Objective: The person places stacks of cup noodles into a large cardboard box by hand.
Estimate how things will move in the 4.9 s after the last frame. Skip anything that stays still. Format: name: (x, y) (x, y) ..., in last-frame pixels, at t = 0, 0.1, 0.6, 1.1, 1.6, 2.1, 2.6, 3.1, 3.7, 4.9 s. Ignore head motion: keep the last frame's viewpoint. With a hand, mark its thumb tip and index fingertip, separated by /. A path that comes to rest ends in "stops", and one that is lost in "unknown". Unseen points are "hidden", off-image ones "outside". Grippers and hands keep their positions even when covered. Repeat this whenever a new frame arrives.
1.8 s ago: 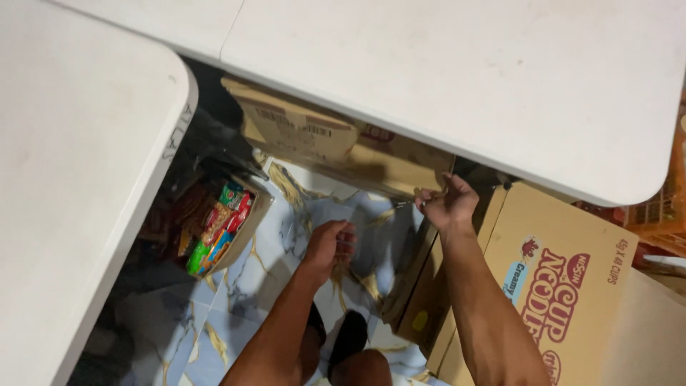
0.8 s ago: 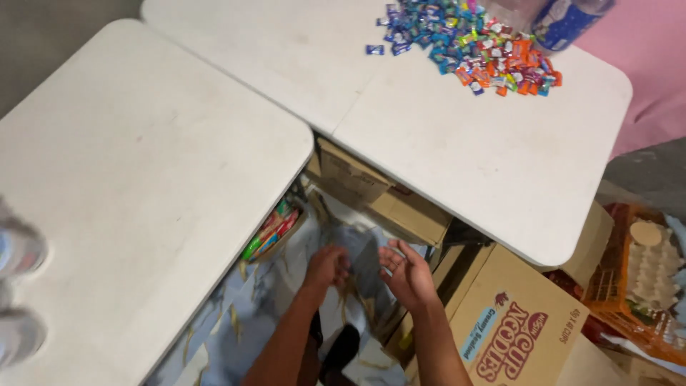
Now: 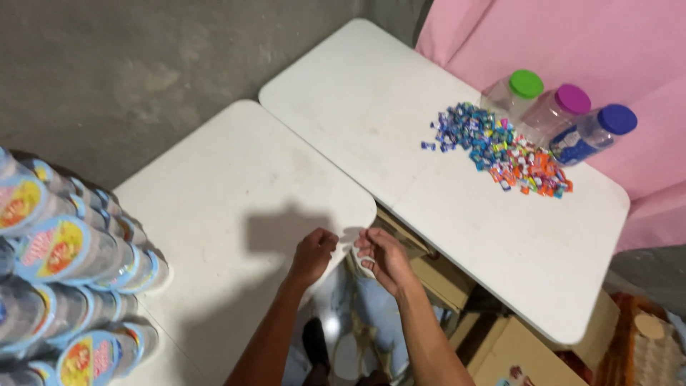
large Cup Noodles cardboard box: (514, 362) (514, 362) (514, 362) (514, 362) (514, 362) (514, 362) (514, 362) (514, 362) outside outside
left hand: (335, 238)/(334, 243) (326, 234)/(327, 240) (271, 225)/(275, 231) (295, 223)/(298, 227) (424, 251)/(443, 224) (533, 341)/(554, 307) (540, 361)/(546, 334) outside outside outside
right hand: (373, 231)/(365, 234) (366, 232)/(359, 234) (344, 218)/(339, 221) (333, 217)/(327, 221) (426, 230)/(397, 213) (538, 298)/(504, 275) (580, 381)/(543, 366) outside outside outside

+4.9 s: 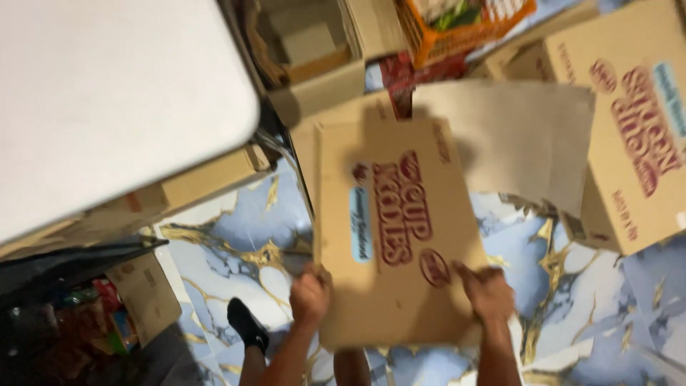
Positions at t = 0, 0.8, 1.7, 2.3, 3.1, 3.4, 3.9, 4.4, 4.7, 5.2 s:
large Cup Noodles cardboard box: (394, 231) (328, 96) outside outside outside outside outside outside outside outside
left hand: (320, 272)/(317, 279) outside outside outside outside outside outside outside outside outside
right hand: (456, 264)/(479, 279) (566, 348)/(594, 300) outside outside outside outside unknown

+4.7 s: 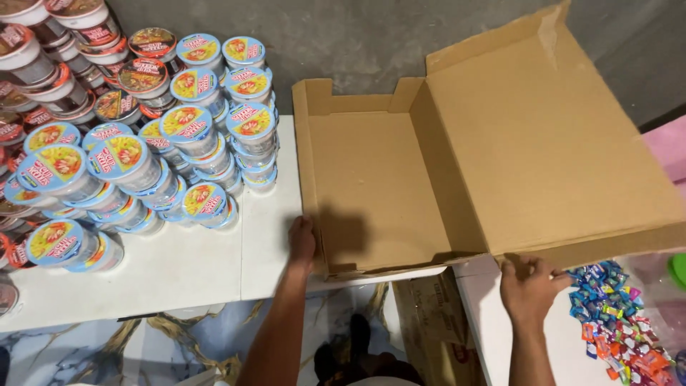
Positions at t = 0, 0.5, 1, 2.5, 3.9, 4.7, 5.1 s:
large Cup Noodles cardboard box: (418, 177) (402, 186) (417, 180) (439, 203) (417, 181) (438, 181) (446, 180)
left hand: (309, 218)/(316, 220) (314, 217)/(311, 225) (325, 235)/(312, 233) (414, 301)/(416, 287) (447, 266)/(436, 263) (370, 264)/(341, 250) (366, 263)/(332, 246)
right hand: (513, 264)/(526, 264) (536, 256)/(521, 262) (536, 268)/(542, 259) (579, 185)/(577, 183) (487, 240)/(486, 233) (486, 274)/(493, 263) (491, 273)/(500, 271)

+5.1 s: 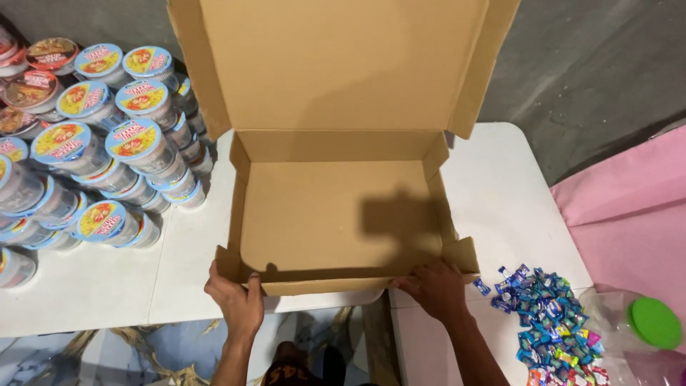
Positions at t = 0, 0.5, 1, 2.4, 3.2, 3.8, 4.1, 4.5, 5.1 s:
large Cup Noodles cardboard box: (343, 182) (386, 169) (416, 180) (433, 190) (433, 192) (431, 203) (449, 202) stops
left hand: (254, 278)/(213, 264) (278, 224)/(247, 200) (302, 198)/(282, 170) (315, 199)/(308, 166) (306, 212)/(297, 178) (311, 210)/(296, 176) (299, 190)/(285, 162) (245, 162)/(240, 154) (57, 184)/(34, 169)
right hand: (394, 283)/(412, 280) (402, 272)/(422, 279) (406, 274)/(421, 287) (558, 168)/(625, 140) (555, 152)/(615, 124) (535, 146)/(589, 118) (463, 137)/(494, 118) (337, 128)/(347, 116) (129, 142)/(149, 110)

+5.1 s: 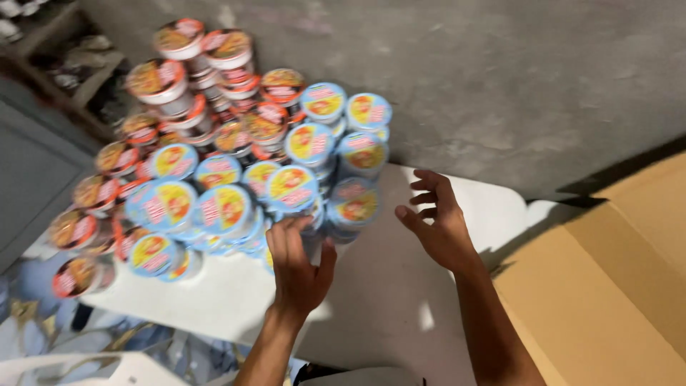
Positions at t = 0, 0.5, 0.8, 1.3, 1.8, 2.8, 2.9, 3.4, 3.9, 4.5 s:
blue-lidded noodle cup: (292, 190) (294, 193) (304, 193) (306, 191) (373, 224) (558, 316) (571, 326) (658, 385) outside (600, 380)
blue-lidded noodle cup: (354, 203) (360, 203) (364, 203) (364, 203) (447, 233) outside outside outside outside outside
left hand: (329, 241)/(315, 222) (310, 225)/(273, 181) (316, 222)/(282, 172) (316, 215)/(290, 167) (386, 251)/(361, 184) (592, 354)/(584, 276) (613, 370)/(605, 291) outside outside outside
right hand: (398, 210)/(416, 176) (342, 236)/(376, 176) (346, 236)/(380, 178) (344, 229)/(380, 179) (428, 258)/(477, 204) outside outside outside outside outside

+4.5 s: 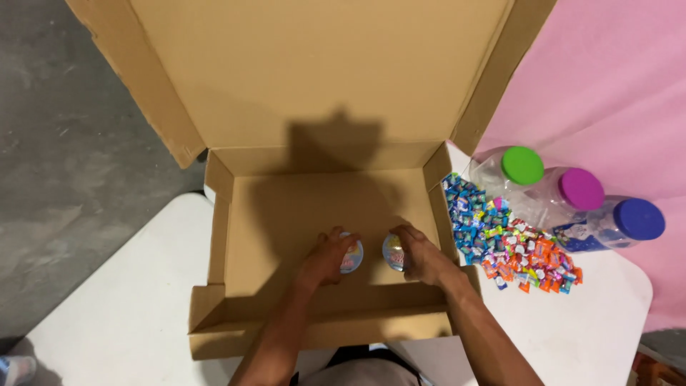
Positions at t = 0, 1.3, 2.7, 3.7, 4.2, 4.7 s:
blue-lidded noodle cup: (346, 253) (351, 228) (368, 171) (380, 163) (380, 166) (379, 159)
blue-lidded noodle cup: (398, 251) (404, 185) (413, 151) (417, 143) stops
left hand: (336, 277)/(359, 235) (357, 262)/(350, 213) (379, 203)/(355, 169) (393, 195)/(360, 166) (389, 192)/(364, 168) (390, 191)/(359, 164)
right hand: (408, 274)/(392, 229) (402, 214)/(408, 192) (405, 185)/(413, 171) (405, 183)/(415, 162) (409, 183)/(415, 169) (410, 188)/(415, 170)

